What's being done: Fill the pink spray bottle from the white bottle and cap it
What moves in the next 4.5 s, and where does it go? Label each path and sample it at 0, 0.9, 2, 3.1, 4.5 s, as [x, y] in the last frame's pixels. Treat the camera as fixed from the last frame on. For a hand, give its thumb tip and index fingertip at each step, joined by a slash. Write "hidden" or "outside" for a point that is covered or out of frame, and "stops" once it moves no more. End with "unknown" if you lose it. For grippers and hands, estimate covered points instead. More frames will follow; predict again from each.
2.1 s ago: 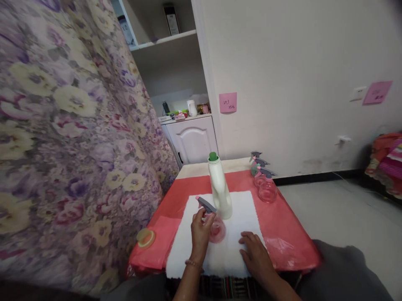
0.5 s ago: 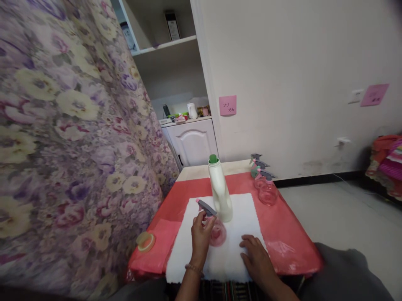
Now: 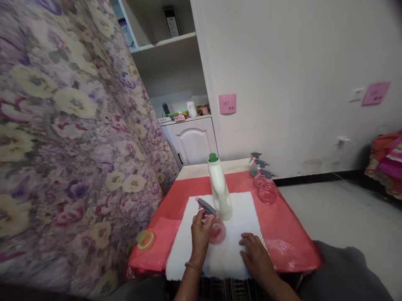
pink spray bottle with grey trigger head: [215, 227] [215, 226] [213, 228] [224, 238] [228, 246]
right hand: [247, 252]/[241, 246] [246, 249]/[240, 242] [211, 242]/[216, 218] [224, 256]/[233, 227] [237, 235]/[218, 254]

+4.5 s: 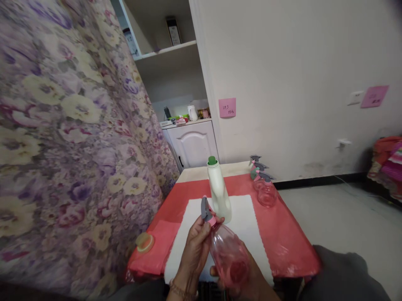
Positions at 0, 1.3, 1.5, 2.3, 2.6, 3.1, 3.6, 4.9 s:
left hand: [210, 222]/[213, 215] [208, 224]/[209, 216] [206, 226]/[207, 217] [202, 224]/[203, 215] [203, 226]/[204, 215] [204, 225]/[204, 216] [208, 232]/[213, 223] [208, 233]/[211, 223]

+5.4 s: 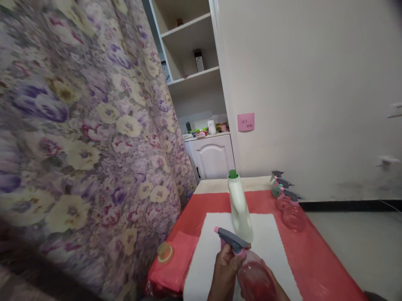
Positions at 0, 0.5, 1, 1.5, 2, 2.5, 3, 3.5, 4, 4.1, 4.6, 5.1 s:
pink spray bottle with grey trigger head: [252, 273] [250, 275] [244, 264] [248, 269] [251, 272] [251, 274] [250, 274] [242, 264] [243, 268] stops
left hand: [242, 254]/[245, 245] [236, 254]/[241, 245] [230, 245]/[232, 235] [236, 249]/[240, 241] [239, 250]/[243, 244] [240, 252]/[243, 245] [239, 255]/[244, 248] [229, 243]/[233, 235] [226, 240]/[231, 236] [227, 241]/[232, 237] [231, 244]/[236, 240] [230, 242]/[237, 238]
right hand: [253, 257]/[244, 263] [250, 257]/[237, 268] [254, 267]/[241, 274] [256, 257]/[240, 279] [258, 255]/[240, 265] [254, 257]/[239, 271] unknown

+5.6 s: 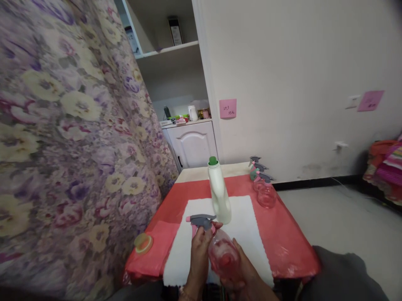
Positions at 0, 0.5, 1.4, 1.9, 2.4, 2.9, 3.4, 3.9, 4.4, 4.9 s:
pink spray bottle with grey trigger head: [221, 248] [225, 250] [223, 236] [223, 235] [225, 236] [227, 238] [225, 235] [265, 213] [274, 209] [273, 208]
left hand: [210, 229]/[216, 225] [219, 236]/[219, 223] [230, 243]/[223, 222] [227, 252]/[217, 224] [211, 255]/[209, 234] [201, 247]/[196, 231] stops
right hand: [232, 241]/[219, 272] [232, 240]/[219, 271] [239, 245]/[238, 233] [232, 258]/[239, 235] [239, 263]/[246, 239] [227, 260]/[234, 223] [223, 251]/[227, 223] [259, 220]/[270, 206] [270, 213]/[281, 201] [270, 214]/[278, 199]

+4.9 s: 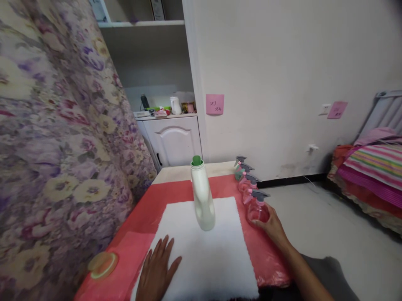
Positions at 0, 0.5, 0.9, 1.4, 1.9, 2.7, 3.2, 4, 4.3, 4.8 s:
right hand: [254, 218]/[263, 201] [257, 223]/[265, 205] [273, 220]/[276, 213] [223, 261]/[224, 238] [221, 264]/[224, 240] [225, 263]/[229, 241] [223, 265]/[228, 244] [220, 275]/[225, 249] stops

